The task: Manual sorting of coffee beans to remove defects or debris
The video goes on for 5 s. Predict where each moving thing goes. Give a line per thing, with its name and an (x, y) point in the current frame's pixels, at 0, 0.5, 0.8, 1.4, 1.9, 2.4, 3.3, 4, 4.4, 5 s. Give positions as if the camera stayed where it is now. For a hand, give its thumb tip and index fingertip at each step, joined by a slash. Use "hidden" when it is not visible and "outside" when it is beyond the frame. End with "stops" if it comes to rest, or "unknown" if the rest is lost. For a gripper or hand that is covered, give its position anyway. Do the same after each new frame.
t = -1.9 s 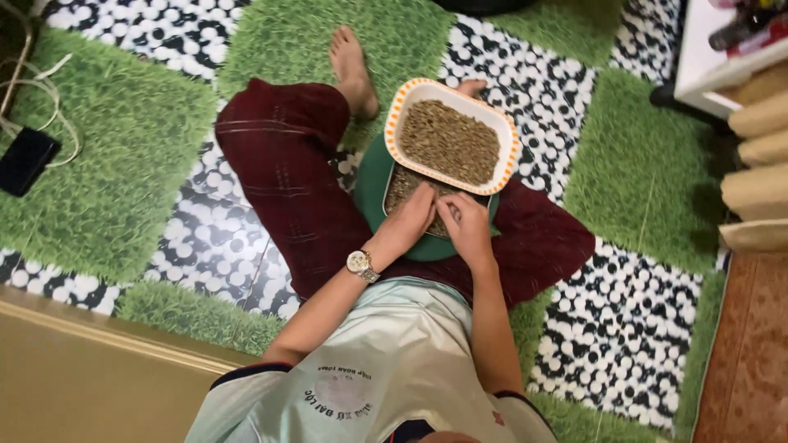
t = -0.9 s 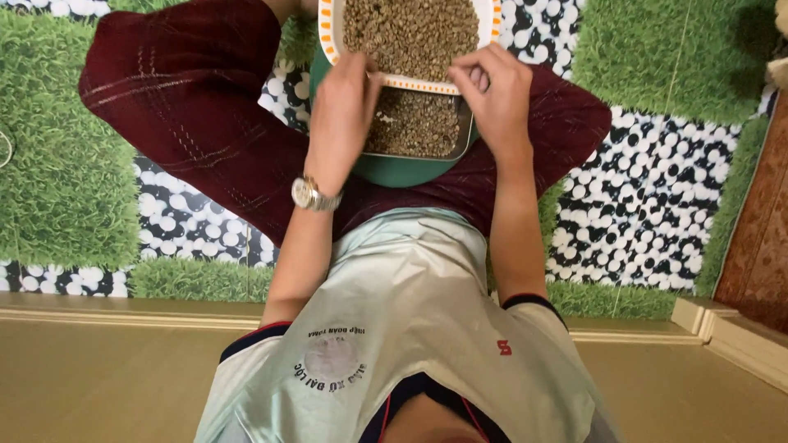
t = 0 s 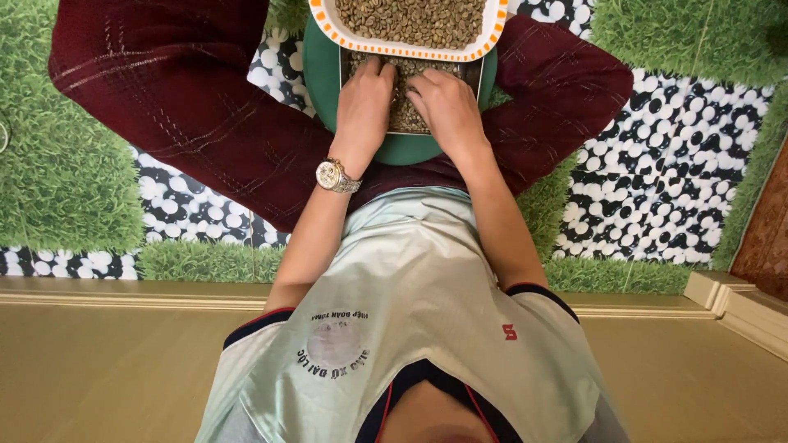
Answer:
left hand: (377, 94)/(384, 79) (385, 81)/(384, 81) (412, 86)/(408, 85) (411, 104)/(408, 91) (419, 88)/(422, 73) (411, 92)/(418, 78) (407, 75)/(413, 74) (404, 74)/(408, 87) (407, 82)/(416, 87) (395, 55)/(384, 44)
right hand: (416, 97)/(414, 85) (416, 92)/(420, 91) outside (455, 102)/(451, 83) (450, 98)/(443, 80) (441, 94)/(441, 83) (458, 59)/(456, 53) (438, 110)/(434, 103) (429, 114)/(431, 100) (426, 111)/(424, 106)

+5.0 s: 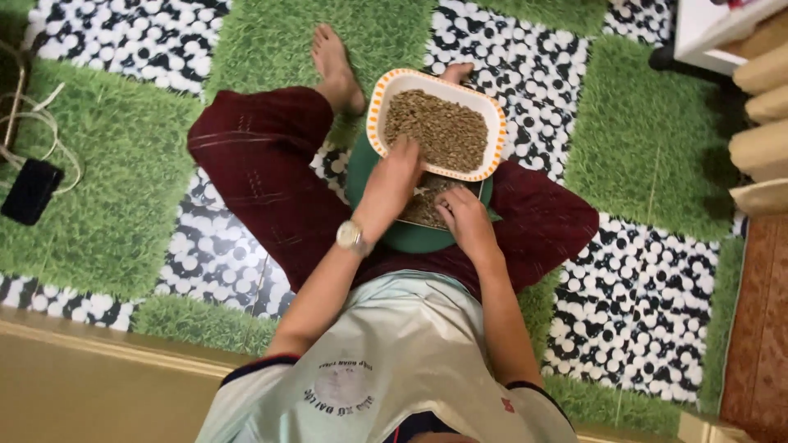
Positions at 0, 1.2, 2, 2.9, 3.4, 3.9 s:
left hand: (420, 166)/(414, 159) (424, 204)/(427, 197) (417, 203)/(420, 198) (407, 143)/(405, 130) (417, 211)/(416, 204) (413, 199)/(416, 194)

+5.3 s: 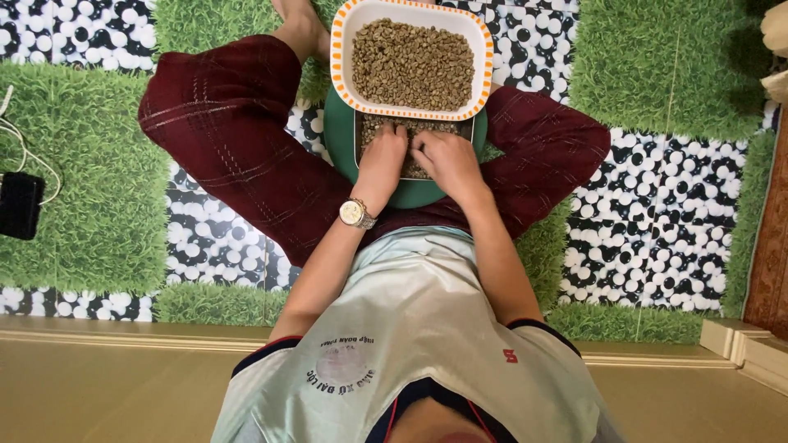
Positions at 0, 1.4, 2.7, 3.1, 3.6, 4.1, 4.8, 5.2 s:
left hand: (388, 148)/(395, 137) (416, 148)/(423, 138) (366, 132)/(365, 125) (365, 160)/(367, 154) (372, 143)/(373, 139) (372, 141)/(377, 138) (372, 142)/(376, 140) (374, 149)/(378, 143)
right hand: (421, 152)/(420, 146) (423, 151)/(420, 149) (423, 161)/(420, 144) (399, 158)/(392, 142) (399, 157)/(399, 150) (394, 156)/(396, 147) (430, 153)/(430, 146) (440, 112)/(446, 104)

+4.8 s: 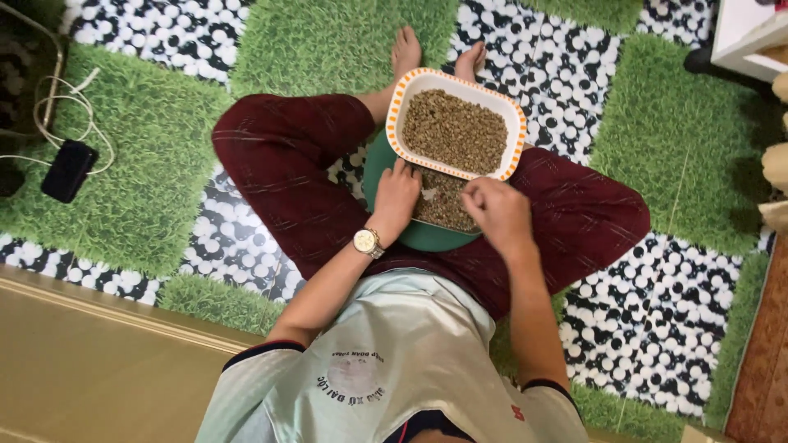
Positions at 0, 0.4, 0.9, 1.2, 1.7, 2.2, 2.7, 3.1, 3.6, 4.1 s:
left hand: (413, 179)/(416, 179) (413, 185)/(417, 181) (433, 200)/(433, 200) (453, 204)/(440, 210) (449, 205)/(446, 207) (447, 197)/(448, 195) (450, 201)/(449, 196) (449, 198)/(449, 196) (466, 147)/(464, 147) (447, 177)/(443, 171)
right hand: (467, 199)/(468, 192) (483, 166)/(489, 161) (455, 203)/(457, 203) (456, 205)/(458, 202) (457, 206)/(460, 201) (460, 199)/(461, 197) (459, 201)/(460, 198) (462, 199)/(460, 197) (496, 150)/(495, 152) (452, 197)/(457, 184)

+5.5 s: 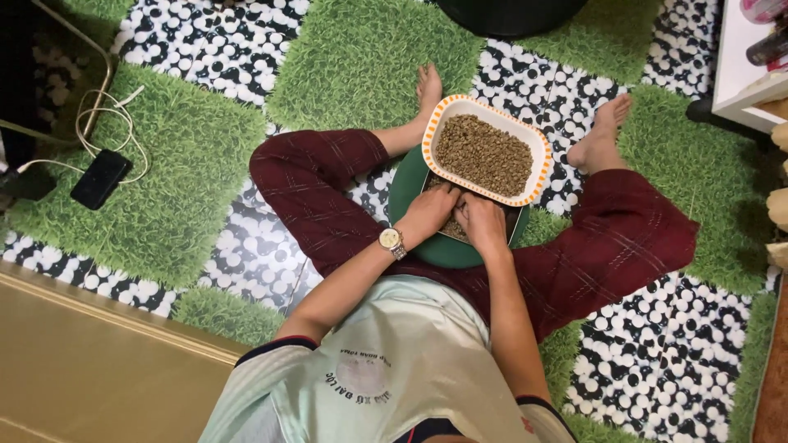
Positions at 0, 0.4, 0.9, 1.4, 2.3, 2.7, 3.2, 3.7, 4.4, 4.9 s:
white tray with orange-striped rim: (486, 150) (486, 150) (486, 150) (486, 150) (481, 122) (469, 128) (485, 146) (486, 160) (521, 136) (521, 136)
metal tin of coffee beans: (469, 214) (469, 214) (469, 214) (469, 214) (460, 199) (452, 213) (453, 230) (453, 238) (467, 225) (467, 225)
round green plastic stool: (456, 210) (456, 210) (456, 210) (456, 210) (458, 199) (445, 214) (446, 236) (447, 242) (459, 227) (459, 227)
left hand: (446, 206)/(452, 201) (441, 210)/(448, 200) (452, 204)/(454, 199) (399, 158)/(405, 159) (411, 179)/(414, 152) (404, 180)/(408, 156) (403, 187)/(407, 165) (404, 191)/(408, 176) (434, 240)/(426, 232) (433, 240)/(442, 231)
right hand: (461, 215)/(463, 209) (460, 220)/(463, 217) (466, 224)/(467, 220) (508, 216)/(520, 204) (508, 234)/(519, 225) (500, 239)/(514, 226) (501, 236)/(508, 225) (506, 234)/(507, 226) (482, 245)/(484, 236) (457, 241)/(458, 228)

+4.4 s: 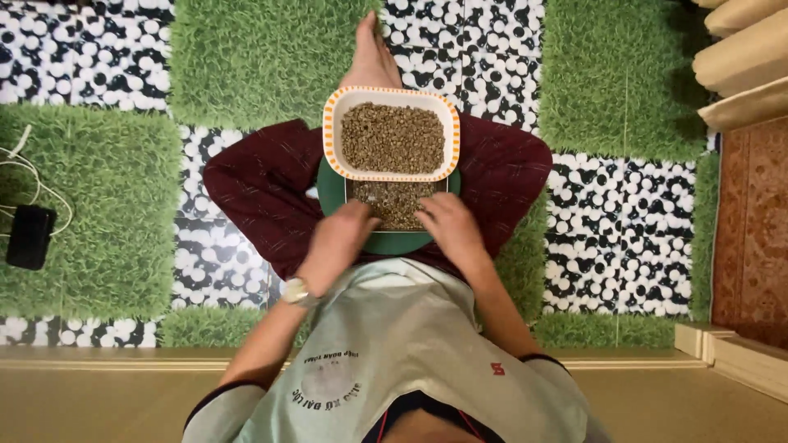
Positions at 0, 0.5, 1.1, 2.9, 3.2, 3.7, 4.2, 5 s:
left hand: (373, 223)/(363, 217) (378, 215)/(385, 202) (387, 215)/(387, 209) unknown
right hand: (421, 213)/(421, 203) (397, 214)/(395, 200) (394, 212)/(395, 205) (407, 212)/(408, 203) (394, 210)/(393, 200) (385, 207)/(386, 199) (394, 208)/(393, 204) (404, 202)/(402, 199)

